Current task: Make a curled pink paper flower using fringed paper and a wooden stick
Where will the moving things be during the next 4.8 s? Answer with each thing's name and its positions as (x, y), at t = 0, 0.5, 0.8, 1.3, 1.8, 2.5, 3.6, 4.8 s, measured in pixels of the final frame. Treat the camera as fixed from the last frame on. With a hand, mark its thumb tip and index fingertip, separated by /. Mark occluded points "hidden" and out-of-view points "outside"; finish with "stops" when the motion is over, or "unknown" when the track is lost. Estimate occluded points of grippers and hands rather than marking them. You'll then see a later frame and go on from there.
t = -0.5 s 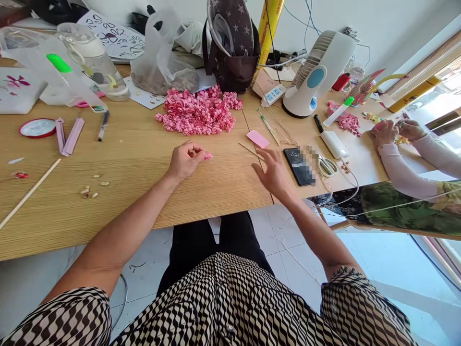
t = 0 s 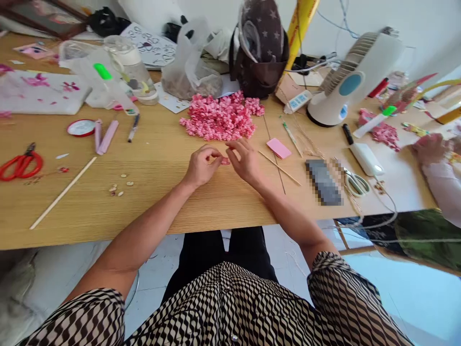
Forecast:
small curled pink paper flower: (225, 161) (222, 155) (223, 157) (223, 158) (222, 164) (224, 170) (221, 165) (223, 163)
left hand: (223, 156)/(222, 160) (223, 152)/(222, 154) (225, 153)/(224, 155) (224, 153)/(223, 159) (227, 158)/(224, 162) (227, 165)/(225, 168) (224, 157)/(222, 159) (226, 160)/(223, 162)
right hand: (228, 148)/(223, 145) (224, 155)/(224, 155) (224, 156)/(225, 156) (225, 156)/(226, 159) (225, 161)/(225, 163) (223, 167)/(226, 168) (224, 163)/(226, 165) (224, 160)/(226, 164)

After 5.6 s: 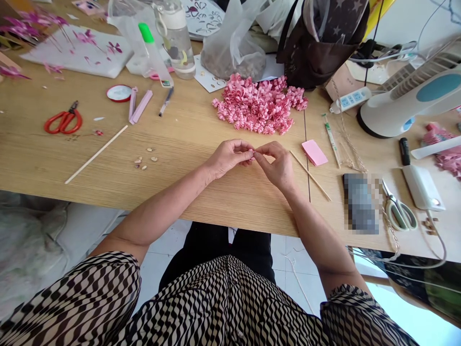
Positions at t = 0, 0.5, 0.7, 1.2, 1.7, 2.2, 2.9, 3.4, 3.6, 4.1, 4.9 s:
small curled pink paper flower: (254, 154) (264, 146) (263, 147) (262, 148) (262, 148) (261, 148) (261, 147) (262, 148) (262, 149) (264, 148) (258, 149)
left hand: (259, 155)/(254, 152) (257, 145)/(255, 141) (258, 151)/(261, 147) (259, 151)/(257, 146) (257, 151)/(258, 146) (256, 149)/(256, 146) (257, 148)/(257, 144) (259, 150)/(261, 145) (259, 151)/(261, 149) (259, 151)/(262, 145) (254, 145)/(255, 144)
right hand: (255, 153)/(255, 154) (264, 145)/(265, 150) (261, 146)/(263, 150) (259, 148)/(259, 146) (258, 149)/(261, 150) (257, 149)/(258, 150) (262, 150)/(262, 150) (262, 149)/(263, 149) (261, 149)/(262, 151) (261, 150)/(264, 148) (260, 150)/(258, 152)

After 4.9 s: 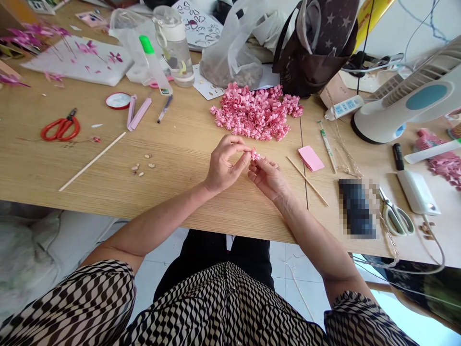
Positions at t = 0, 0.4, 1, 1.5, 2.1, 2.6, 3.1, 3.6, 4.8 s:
small curled pink paper flower: (255, 156) (255, 154) (257, 151) (253, 152) (258, 151) (261, 149) (261, 149) (258, 149) (256, 150)

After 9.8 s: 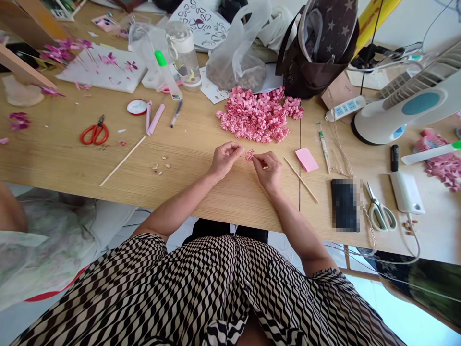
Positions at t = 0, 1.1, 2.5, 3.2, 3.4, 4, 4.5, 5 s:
small curled pink paper flower: (250, 155) (259, 155) hidden hidden hidden hidden hidden hidden
single pink paper sheet: hidden hidden hidden hidden hidden hidden (320, 145) (249, 159)
left hand: (246, 149)/(243, 152) (234, 142)/(234, 140) (213, 138)/(216, 129) (223, 143)/(230, 131) (221, 143)/(228, 133) (217, 141)/(223, 132) (234, 148)/(238, 144) (249, 157)/(249, 156)
right hand: (253, 158)/(252, 158) (272, 155)/(269, 153) (236, 134)/(234, 131) (265, 166)/(264, 161) (279, 171)/(278, 166) (303, 162)/(304, 165) (322, 153)/(314, 153) (297, 161)/(307, 155)

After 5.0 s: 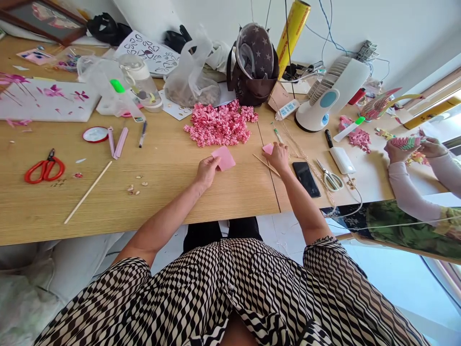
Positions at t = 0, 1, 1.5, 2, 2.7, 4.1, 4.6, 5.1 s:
single pink paper sheet: (223, 159) (219, 155) (217, 154) (217, 155) (217, 155) (232, 177) (229, 172) (230, 171)
left hand: (222, 156)/(222, 157) (217, 153)/(218, 155) (216, 152)/(216, 154) (215, 151)/(215, 154) (215, 151)/(215, 153) (233, 176)/(223, 179) (228, 172)/(221, 176) (227, 171)/(223, 177)
right hand: (263, 154)/(269, 147) (273, 146)/(275, 147) (272, 159)/(267, 142) unknown

